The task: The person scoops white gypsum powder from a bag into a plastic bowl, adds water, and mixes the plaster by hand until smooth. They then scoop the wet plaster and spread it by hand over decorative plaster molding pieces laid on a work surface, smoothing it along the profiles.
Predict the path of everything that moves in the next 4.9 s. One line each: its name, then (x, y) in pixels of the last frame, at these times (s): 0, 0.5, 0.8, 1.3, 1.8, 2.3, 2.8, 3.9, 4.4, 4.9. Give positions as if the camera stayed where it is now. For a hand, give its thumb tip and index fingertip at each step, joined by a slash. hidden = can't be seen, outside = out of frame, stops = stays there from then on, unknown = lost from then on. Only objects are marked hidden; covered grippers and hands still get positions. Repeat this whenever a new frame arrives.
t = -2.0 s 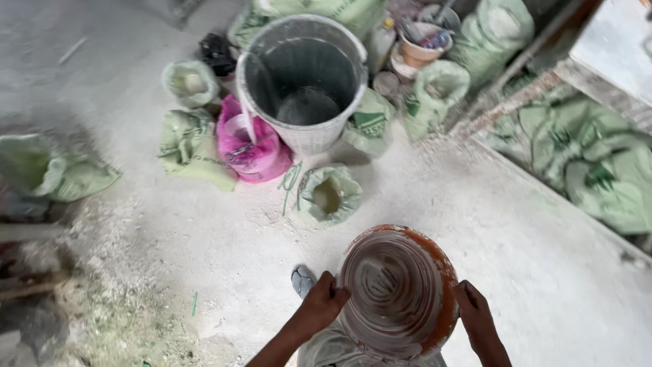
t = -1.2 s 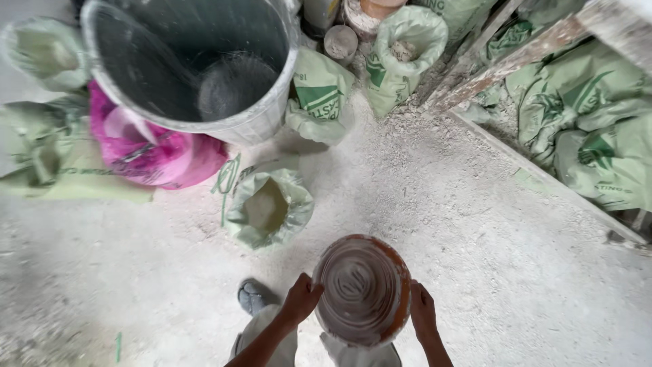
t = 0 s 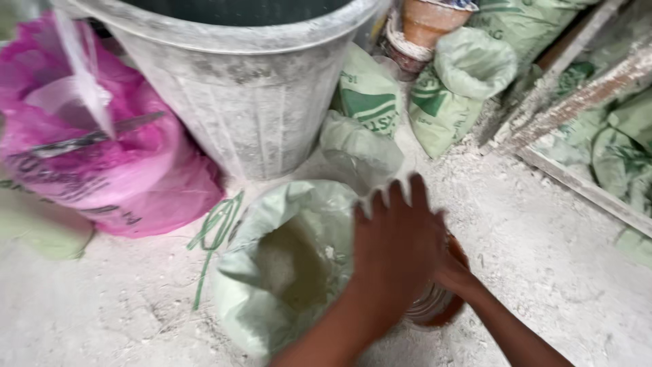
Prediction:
open light green bag of gypsum powder: (290, 265) (287, 245) (289, 250) (283, 260) (279, 263) (275, 263) (273, 270) (277, 260) (280, 262) (293, 268)
left hand: (434, 221)/(410, 179) (260, 206)/(241, 190) (230, 191)/(222, 176) (240, 249)/(220, 249) (175, 231)/(189, 236) (243, 260)/(246, 254) (234, 260)/(222, 251) (234, 256)/(250, 253) (246, 296)/(267, 287) (269, 256)/(260, 254)
right hand: (407, 253)/(410, 231) (345, 180)/(353, 167) (388, 162)/(399, 146) (354, 202)/(362, 190) (375, 193)/(364, 191) (302, 196)/(301, 204) (342, 218)/(363, 216) (308, 198)/(314, 216) (333, 157)/(332, 156) (330, 300)/(327, 288)

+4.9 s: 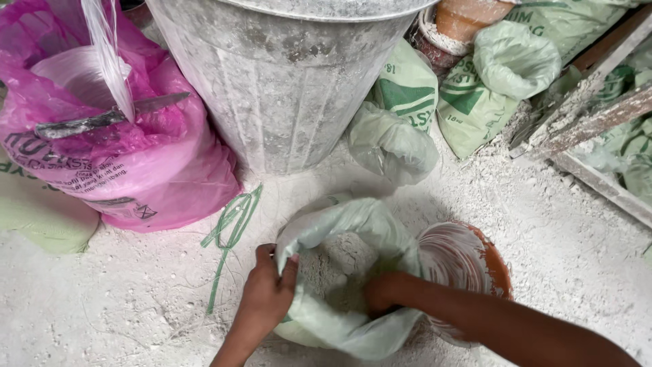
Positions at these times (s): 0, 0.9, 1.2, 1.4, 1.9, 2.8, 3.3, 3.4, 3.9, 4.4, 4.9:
open light green bag of gypsum powder: (344, 277) (347, 289) (353, 297) (368, 301) (333, 285) (345, 295) (344, 282) (343, 284) (347, 289) (364, 302) (350, 295)
left hand: (302, 259)/(288, 255) (311, 255)/(292, 245) (314, 246)/(284, 223) (338, 230)/(320, 204) (376, 261)/(364, 243) (297, 293)/(291, 243) (291, 277)/(295, 232) (296, 288)/(308, 247) (310, 275)/(308, 232) (355, 259)/(346, 219) (367, 280)/(364, 250)
right hand: (356, 307)/(350, 294) (321, 286)/(315, 279) (316, 269)/(310, 258) (335, 269)/(326, 259) (435, 265)/(428, 258) (330, 279)/(332, 262) (317, 237)/(318, 221) (314, 231)/(316, 215) (315, 281)/(311, 269) (333, 268)/(325, 255) (439, 268)/(432, 260)

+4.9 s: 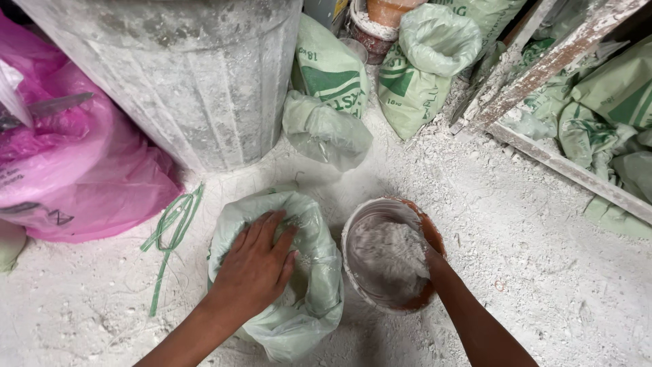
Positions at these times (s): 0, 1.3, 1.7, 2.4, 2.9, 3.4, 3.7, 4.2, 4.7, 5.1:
open light green bag of gypsum powder: (277, 273) (288, 274) (290, 278) (270, 276) (282, 279) (284, 277) (282, 278) (287, 278) (286, 281) (269, 276)
left hand: (293, 256)/(291, 228) (239, 263)/(255, 222) (265, 237)/(252, 213) (289, 234)/(276, 213) (243, 232)/(222, 210) (235, 233)/(222, 235) (235, 236)/(221, 236) (245, 233)/(232, 229) (272, 218)/(256, 193) (288, 234)/(286, 207)
right hand: (392, 246)/(387, 240) (276, 280)/(274, 277) (273, 266)/(267, 263) (393, 239)/(388, 236) (281, 268)/(274, 264) (272, 291)/(274, 282) (261, 242)/(264, 233) (281, 273)/(273, 269) (317, 255)/(309, 253) (399, 229)/(392, 233)

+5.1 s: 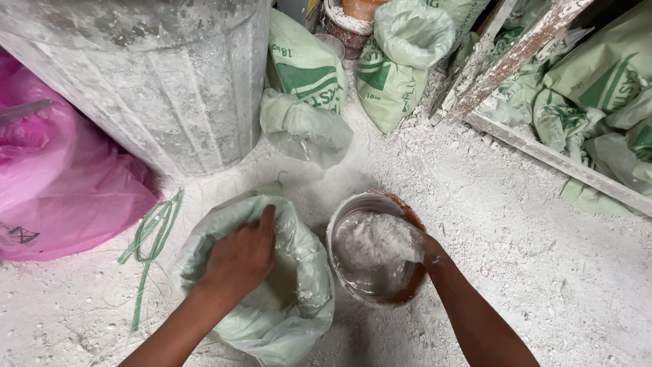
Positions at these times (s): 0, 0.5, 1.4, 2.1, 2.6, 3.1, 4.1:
open light green bag of gypsum powder: (257, 277) (254, 278) (257, 274) (248, 270) (228, 264) (211, 251) (237, 278)
left hand: (272, 234)/(268, 208) (269, 236)/(260, 198) (263, 249)/(268, 214) (339, 352)/(348, 329) (307, 316)/(319, 289) (263, 265)/(270, 243) (227, 246)/(225, 250)
right hand: (383, 222)/(377, 227) (362, 209)/(364, 219) (257, 277)/(251, 275) (376, 230)/(370, 228) (367, 244)/(364, 243) (378, 224)/(377, 215) (246, 253)/(247, 247)

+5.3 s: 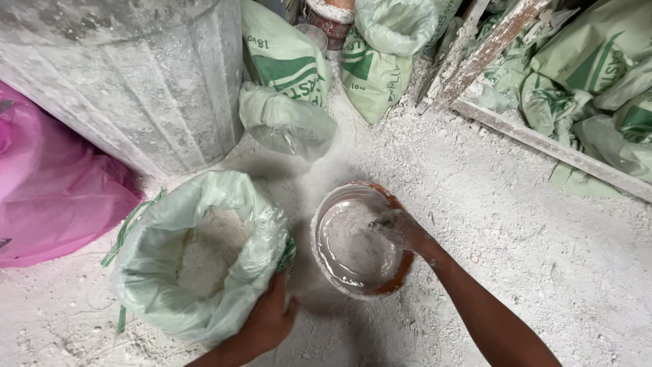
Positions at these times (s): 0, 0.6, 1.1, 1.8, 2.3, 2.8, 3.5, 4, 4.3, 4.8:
orange plastic mixing bowl: (362, 240) (359, 254) (504, 274) outside outside outside outside outside outside outside
open light green bag of gypsum powder: (204, 257) (221, 231) stops
left hand: (295, 299)/(291, 278) (328, 303)/(330, 304) unknown
right hand: (373, 229)/(370, 226) (382, 219)/(389, 223) (513, 260)/(515, 271) outside outside outside outside outside outside outside

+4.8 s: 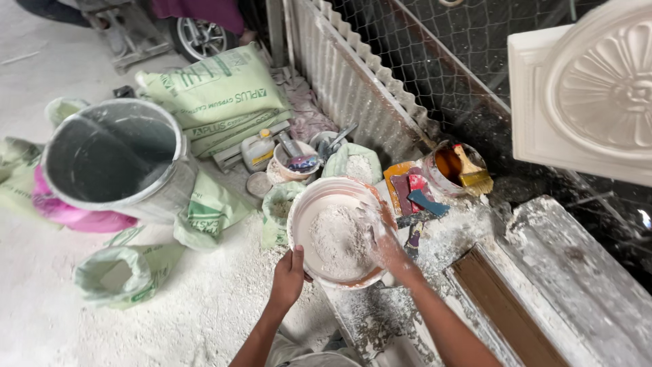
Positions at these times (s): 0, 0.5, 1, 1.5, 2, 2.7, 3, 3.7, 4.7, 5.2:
left hand: (299, 246)/(308, 260) (298, 250)/(307, 266) (295, 221)/(285, 216) (311, 210)/(295, 199) (312, 210)/(297, 200) (314, 212)/(297, 201) (319, 209)/(300, 197) (216, 248)/(212, 246) (140, 199)/(131, 199) (170, 201)/(144, 209)
right hand: (380, 245)/(369, 233) (376, 259)/(371, 242) (393, 267)/(382, 249) (374, 245)/(374, 235) (372, 246)/(372, 232) (370, 239)/(371, 234) (382, 252)/(388, 239) (265, 230)/(256, 217) (176, 186)/(172, 180) (185, 203)/(179, 200)

